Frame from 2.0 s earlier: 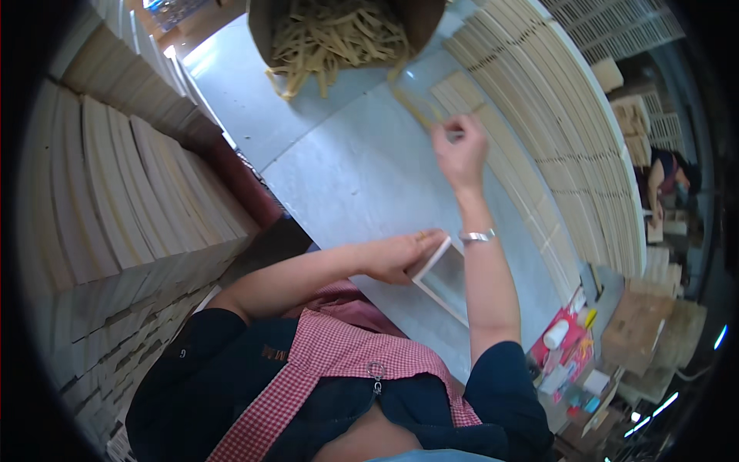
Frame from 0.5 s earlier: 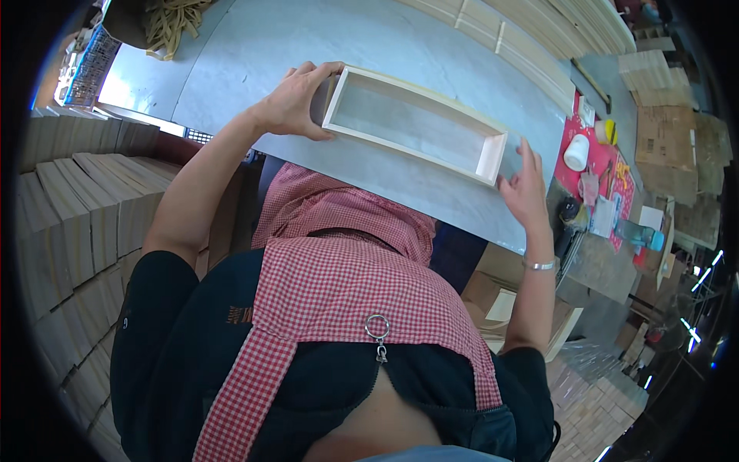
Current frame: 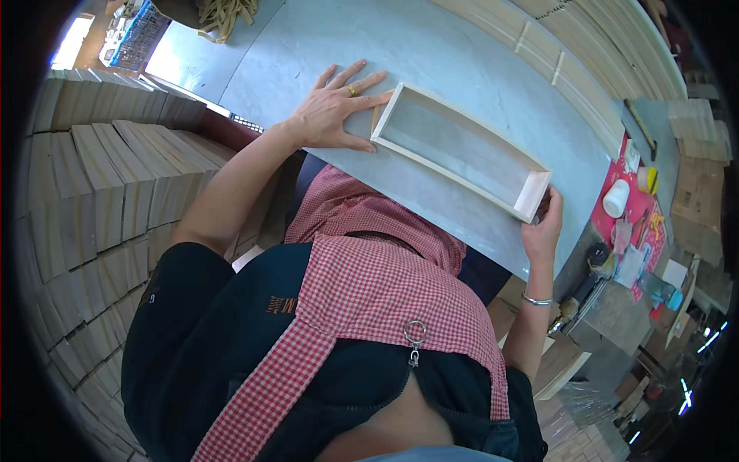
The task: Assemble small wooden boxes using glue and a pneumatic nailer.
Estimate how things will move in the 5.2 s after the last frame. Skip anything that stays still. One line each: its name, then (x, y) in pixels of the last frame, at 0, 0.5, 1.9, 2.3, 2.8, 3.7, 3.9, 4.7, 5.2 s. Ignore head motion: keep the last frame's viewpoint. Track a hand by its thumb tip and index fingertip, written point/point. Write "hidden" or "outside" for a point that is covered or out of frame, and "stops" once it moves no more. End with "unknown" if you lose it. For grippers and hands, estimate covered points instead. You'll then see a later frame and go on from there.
rectangular wooden box frame: (462, 150) (456, 131) stops
white glue bottle with red nozzle: (617, 198) (617, 198) (451, 144) (465, 113) (515, 149) (569, 222) (559, 249) (445, 182) (521, 241)
left hand: (366, 136)/(388, 89) (350, 100)/(350, 76) (435, 208)/(446, 184) (434, 207)/(449, 182) (432, 207)/(447, 180) (429, 204)/(440, 178) stops
right hand: (524, 208)/(538, 184) (589, 195)/(606, 194) (441, 158)/(477, 128) (452, 124)/(489, 100) (506, 156)/(543, 143) (561, 227)/(592, 227) (552, 252)/(583, 252) (439, 191)/(478, 172) (516, 245)/(550, 241)

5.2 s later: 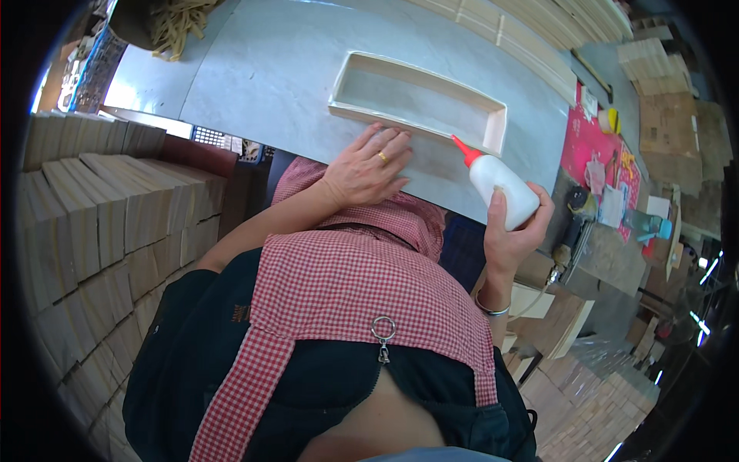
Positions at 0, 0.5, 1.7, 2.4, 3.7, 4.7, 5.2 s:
rectangular wooden box frame: (419, 103) (419, 103) (419, 103) (419, 103) (411, 132) (412, 131) (452, 142)
white glue bottle with red nozzle: (501, 189) (557, 192) (587, 133) stops
flat wooden panel: hidden hidden (533, 304) (413, 100) (427, 101) stops
left hand: (406, 179)/(410, 152) (397, 179)/(401, 150) (381, 164)/(389, 143) (329, 124)/(320, 105) (323, 108)/(319, 100) (308, 108)/(307, 103) (446, 150)/(450, 114)
right hand: (497, 195)/(529, 185) (552, 195)/(570, 202) (526, 289)/(519, 310) (479, 154)/(490, 83) (501, 168)/(506, 162) (494, 162)/(496, 164) (496, 115)/(502, 110)

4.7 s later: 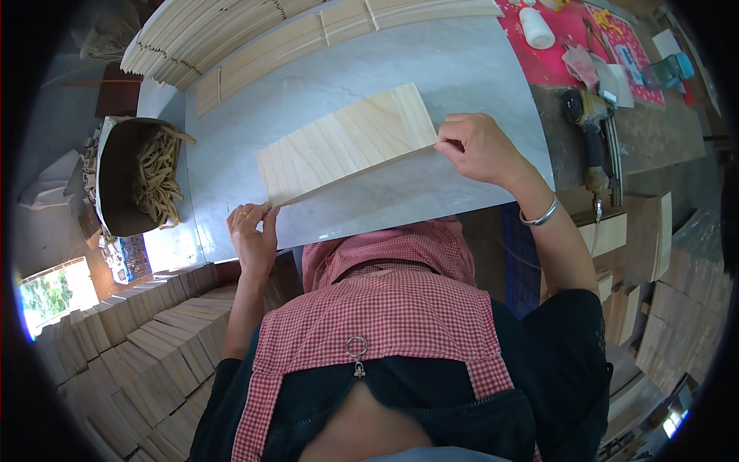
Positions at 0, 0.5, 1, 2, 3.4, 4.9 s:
rectangular wooden box frame: (356, 174) (391, 160) hidden hidden (354, 169) (354, 178)
yellow pneumatic nailer: (592, 129) (592, 129) (592, 129) (592, 129) (592, 126) (480, 111)
left hand: (274, 211)/(271, 208) (391, 171)/(368, 139) (410, 155)/(392, 132) (406, 150)/(386, 133) (428, 136)/(409, 113) (431, 141)/(416, 110)
right hand: (449, 144)/(451, 144) (418, 99)/(420, 90) (417, 97)/(418, 92) (446, 148)/(448, 152) (587, 149)/(593, 152) (482, 138)/(497, 140)

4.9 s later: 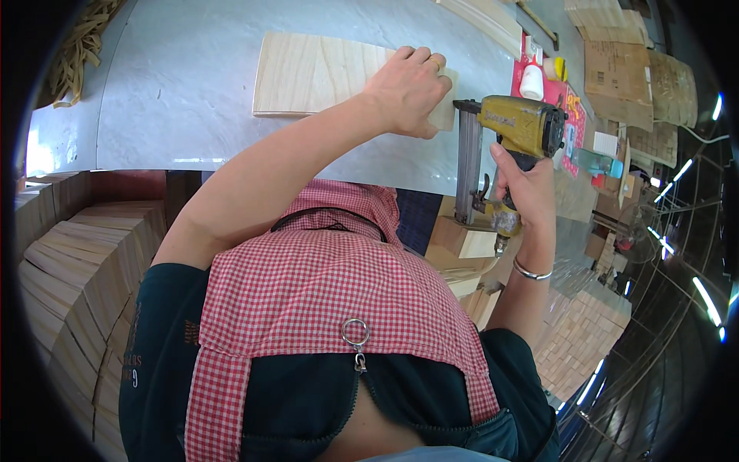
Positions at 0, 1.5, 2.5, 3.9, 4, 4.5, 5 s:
rectangular wooden box frame: (323, 114) (364, 113) (379, 99) (321, 76) (309, 78) stops
flat wooden panel: (352, 79) (355, 76) (374, 62) (361, 56) (344, 51) (342, 62) (342, 62)
yellow pneumatic nailer: (514, 136) (508, 138) (486, 125) (428, 92) (413, 85) (420, 53) (417, 25)
left hand: (428, 120)/(430, 87) (287, 98)/(305, 53) (327, 88)/(330, 57) (315, 101)/(303, 66) (302, 104)/(289, 72) (260, 116)/(240, 106) (260, 115)/(243, 109)
right hand: (494, 150)/(497, 155) (495, 148)/(499, 155) (468, 143)/(476, 147) (398, 131)/(418, 118) (391, 121)/(412, 109) (396, 88)/(417, 84) (399, 53)/(419, 54)

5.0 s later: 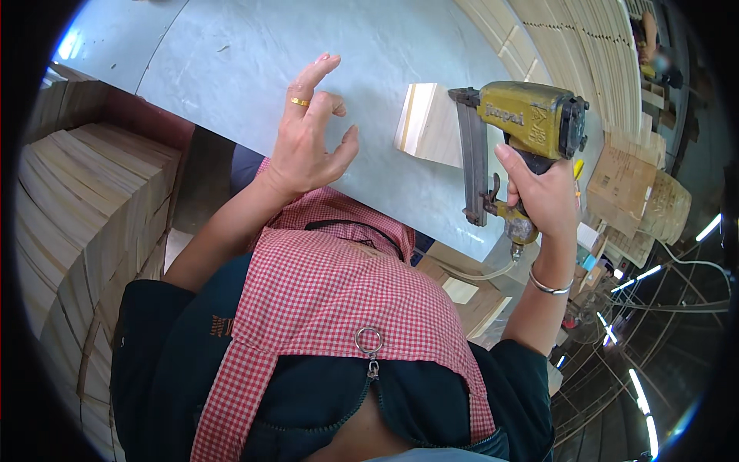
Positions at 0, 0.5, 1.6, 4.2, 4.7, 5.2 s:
rectangular wooden box frame: (409, 120) hidden (409, 99) hidden hidden hidden
flat wooden panel: (453, 127) (481, 144) (487, 143) hidden hidden hidden
yellow pneumatic nailer: (522, 132) (563, 170) (565, 182) (521, 227) stops
grooved foldable wooden strip: (499, 51) (499, 51) (499, 51) (479, 23) (460, 34) (493, 76)
left hand: (349, 127)/(342, 118) (453, 156)/(461, 123) (450, 154)/(470, 124) unknown
right hand: (501, 149)/(508, 151) (543, 175)/(545, 176) (546, 187)/(545, 193) (523, 100)/(536, 87) (510, 132)/(518, 124) (532, 191)/(539, 189)

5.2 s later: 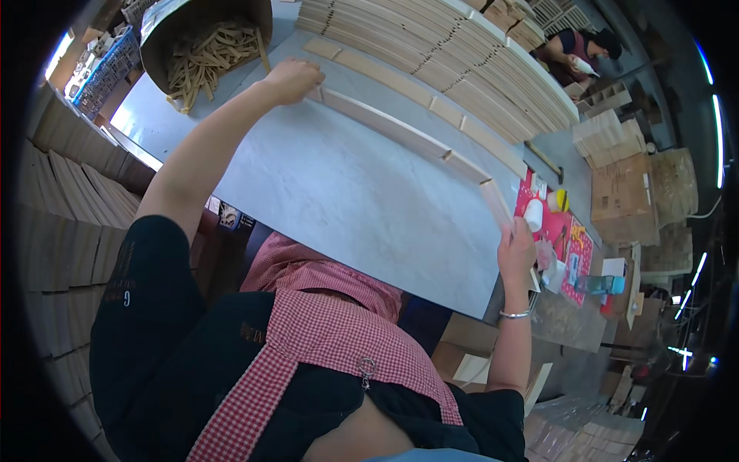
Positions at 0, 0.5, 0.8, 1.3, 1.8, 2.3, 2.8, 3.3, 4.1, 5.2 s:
grooved foldable wooden strip: (421, 141) (401, 147) (366, 173) (360, 167) (354, 174) (351, 178) (351, 177) (352, 174) (352, 178) (336, 164)
left hand: (301, 84)/(311, 79) (304, 144)/(313, 133) (318, 144)/(321, 134) (308, 133)/(312, 126) (311, 141)/(305, 143) (309, 131)/(312, 133) (292, 143)/(307, 128) (306, 193)/(300, 133) (295, 203)/(301, 150) (302, 204)/(316, 145)
right hand: (506, 229)/(512, 224) (441, 222)/(439, 213) (380, 213)/(385, 204) (365, 207)/(379, 203) (356, 203)/(369, 201) (352, 200)/(364, 196) (353, 199)/(364, 198) (348, 200)/(349, 188) (322, 198)/(298, 185) (310, 198)/(293, 175)

